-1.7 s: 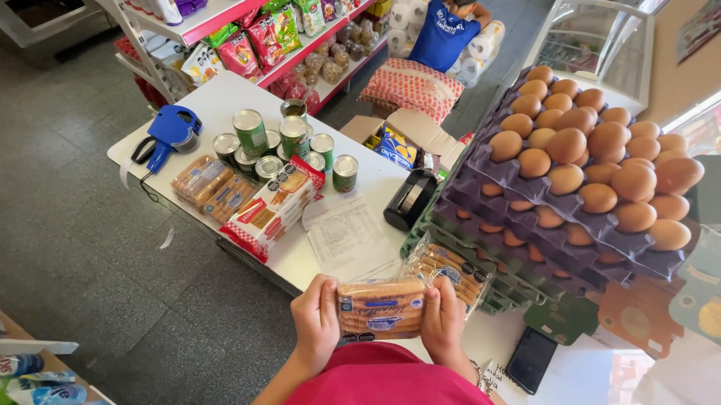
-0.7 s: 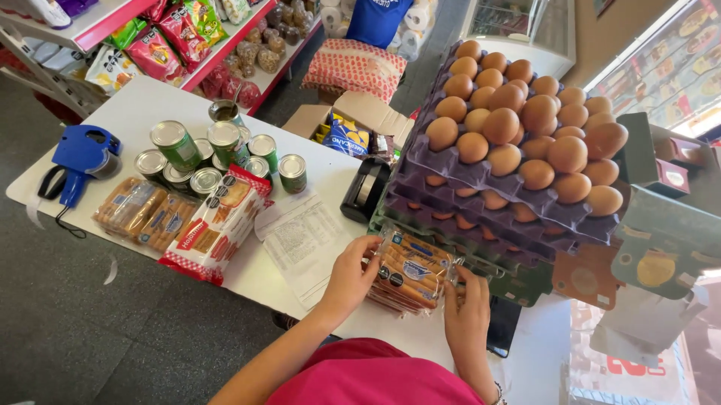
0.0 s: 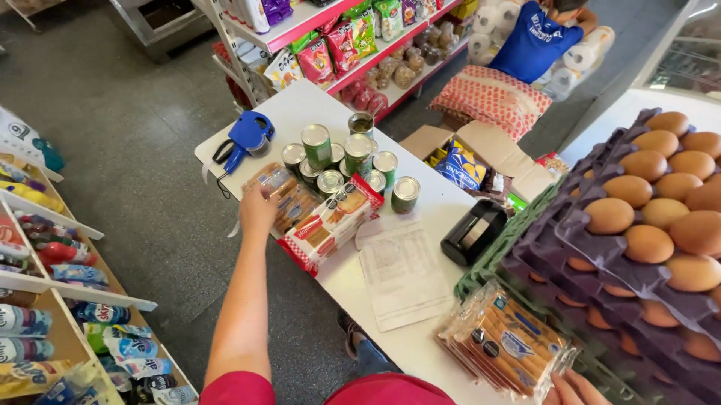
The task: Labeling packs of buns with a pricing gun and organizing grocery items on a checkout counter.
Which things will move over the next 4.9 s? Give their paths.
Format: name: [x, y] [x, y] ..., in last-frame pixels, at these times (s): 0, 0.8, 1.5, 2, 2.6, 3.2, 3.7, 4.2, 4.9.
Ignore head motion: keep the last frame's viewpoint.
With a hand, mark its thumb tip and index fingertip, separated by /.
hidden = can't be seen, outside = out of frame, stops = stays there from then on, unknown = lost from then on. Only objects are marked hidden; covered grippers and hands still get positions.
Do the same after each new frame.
clear pack of finger buns with blue label: [295, 209] [302, 199] [440, 371] [452, 375] [436, 363] [386, 313] [434, 370] [443, 380] [498, 360]
left hand: [276, 196]/[271, 193] [300, 207]/[290, 190] [437, 390]/[433, 346] [395, 327]/[417, 333] [377, 304]/[387, 307] [322, 285]/[331, 284] [369, 325]/[382, 332] [372, 339]/[381, 343] [454, 316]/[455, 313]
right hand: [552, 381]/[555, 370] [565, 383]/[563, 374] [468, 358]/[469, 366] [522, 353]/[499, 366] [509, 368]/[486, 356] [531, 362]/[505, 355] [506, 351]/[486, 365] [523, 371]/[500, 388] [546, 379]/[549, 364]

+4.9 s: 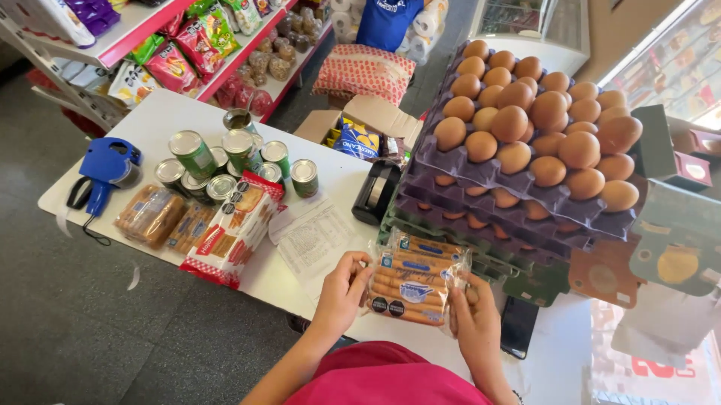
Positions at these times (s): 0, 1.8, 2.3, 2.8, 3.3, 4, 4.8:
clear pack of finger buns with blue label: [411, 288] [430, 263] stops
clear pack of finger buns with blue label: [190, 227] [187, 226] [279, 246] [363, 304] [387, 316] [398, 326] [392, 327]
left hand: [371, 268]/[372, 266] [183, 231]/[175, 240] [258, 274]/[241, 243] [309, 298]/[325, 303] [321, 299]/[335, 300] [332, 337]/[343, 334] [330, 286]/[341, 306]

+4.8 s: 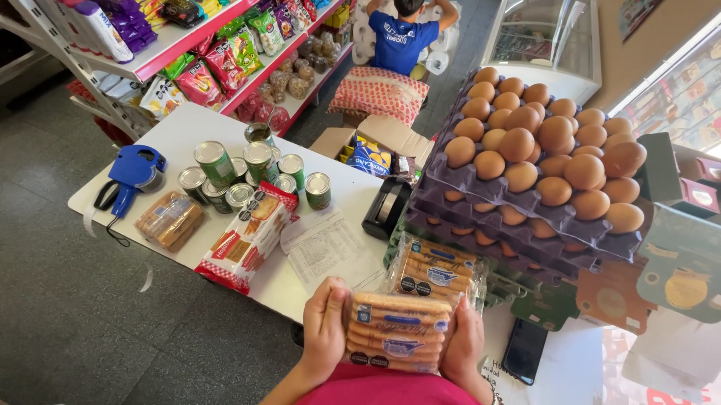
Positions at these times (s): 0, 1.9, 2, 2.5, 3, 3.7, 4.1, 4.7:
clear pack of finger buns with blue label: [398, 332] [441, 266] stops
clear pack of finger buns with blue label: [169, 219] [174, 205] [165, 197] [326, 361] [346, 354] [392, 300] [319, 371] [326, 383]
left hand: [339, 289]/[348, 309] [191, 227]/[150, 194] [190, 215]/[139, 188] [308, 378]/[353, 328] [292, 345]/[315, 329] [311, 300]/[315, 293] outside/[258, 394] [302, 343]/[300, 343]

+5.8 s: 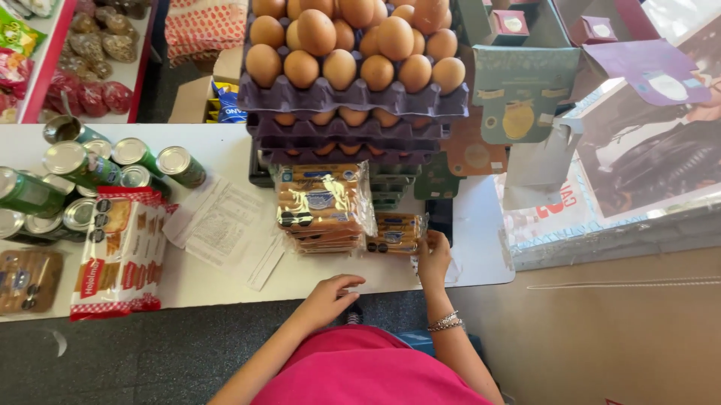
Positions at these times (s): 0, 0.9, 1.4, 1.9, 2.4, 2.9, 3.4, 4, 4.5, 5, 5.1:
clear pack of finger buns with blue label: hidden hidden [305, 207] [305, 207] [305, 207] [305, 207] [305, 222] [277, 290] [253, 282] [281, 281] [320, 270]
clear pack of finger buns with blue label: [322, 199] [309, 215] [275, 267] [315, 274] [411, 243] [384, 233] [377, 235] [364, 238] stops
left hand: [356, 296]/[364, 280] [275, 230]/[270, 203] [198, 252]/[226, 250] [254, 266]/[265, 282] [278, 287]/[287, 283] [268, 250]/[269, 236] [256, 257]/[258, 224] [208, 279]/[230, 266] [178, 283]/[207, 286] [208, 279]/[226, 283] [226, 282]/[234, 276]
right hand: [420, 241]/[426, 233] [359, 213]/[359, 208] [351, 245]/[355, 267] [366, 282]/[372, 245] [426, 251]/[442, 245] [397, 214]/[397, 213] [360, 215]/[354, 222] [354, 263]/[349, 272] [402, 230]/[382, 265] [354, 257]/[358, 279] [389, 260]/[385, 274]

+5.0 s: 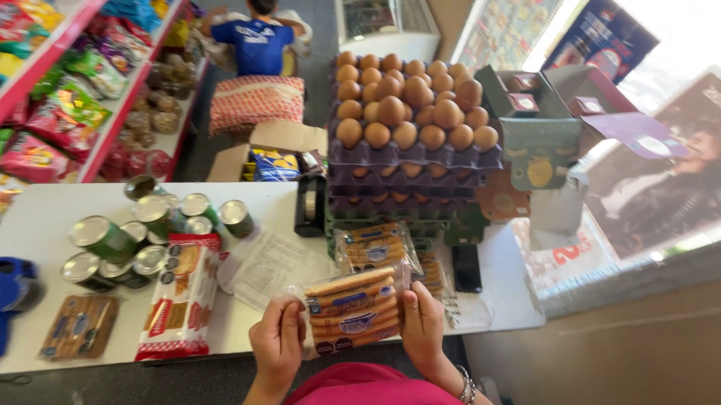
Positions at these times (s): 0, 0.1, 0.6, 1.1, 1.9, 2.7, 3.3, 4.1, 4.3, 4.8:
clear pack of finger buns with blue label: [375, 247] [375, 247] [375, 247] [375, 247] [357, 273] [356, 327] [359, 331] [466, 275] [436, 270] [427, 265]
clear pack of finger buns with blue label: [353, 312] [377, 305] [441, 276] [427, 270] [423, 272] [423, 272] [423, 272] [423, 272] hidden hidden
left hand: [293, 307]/[305, 313] [301, 314]/[305, 310] [291, 329]/[300, 335] [302, 328]/[306, 326] [322, 290]/[325, 271] [306, 313]/[319, 317] [302, 308]/[315, 329] [323, 310]/[331, 314] [328, 311]/[337, 314] [326, 292]/[321, 282]
right hand: [412, 291]/[415, 313] [441, 295]/[436, 310] [475, 278]/[467, 287] [434, 274]/[447, 277] [405, 278]/[399, 283] [412, 287]/[397, 308] [419, 283]/[408, 300] [457, 303]/[461, 295] [443, 283]/[440, 284] [421, 274]/[417, 283]

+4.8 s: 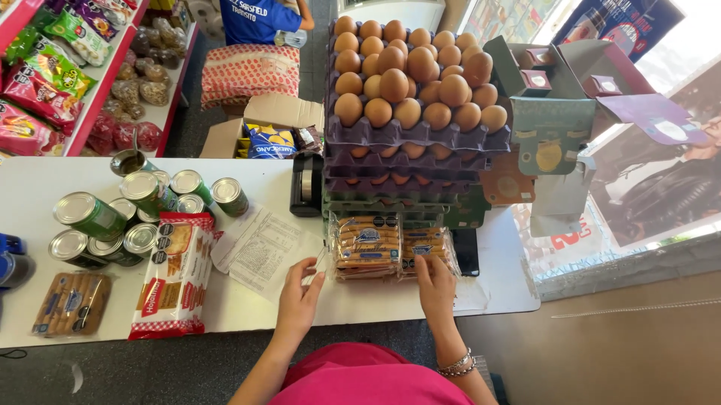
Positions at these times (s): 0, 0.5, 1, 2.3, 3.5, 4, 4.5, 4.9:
clear pack of finger buns with blue label: [367, 240] [366, 246] [347, 283] [353, 319] [337, 272] [390, 266] [425, 253] [418, 251]
left hand: [322, 273]/[317, 262] [338, 251]/[328, 239] [294, 269]/[317, 268] [292, 307]/[307, 313] [298, 306]/[301, 303] [305, 314]/[309, 307] [318, 311]/[306, 288] [297, 299]/[296, 286]
right hand: [418, 257]/[414, 265] [392, 254]/[395, 253] [394, 280]/[386, 274] [411, 280]/[402, 287] [384, 283]/[378, 270] [437, 275]/[435, 283] [465, 263]/[466, 266] [414, 268]/[421, 251]

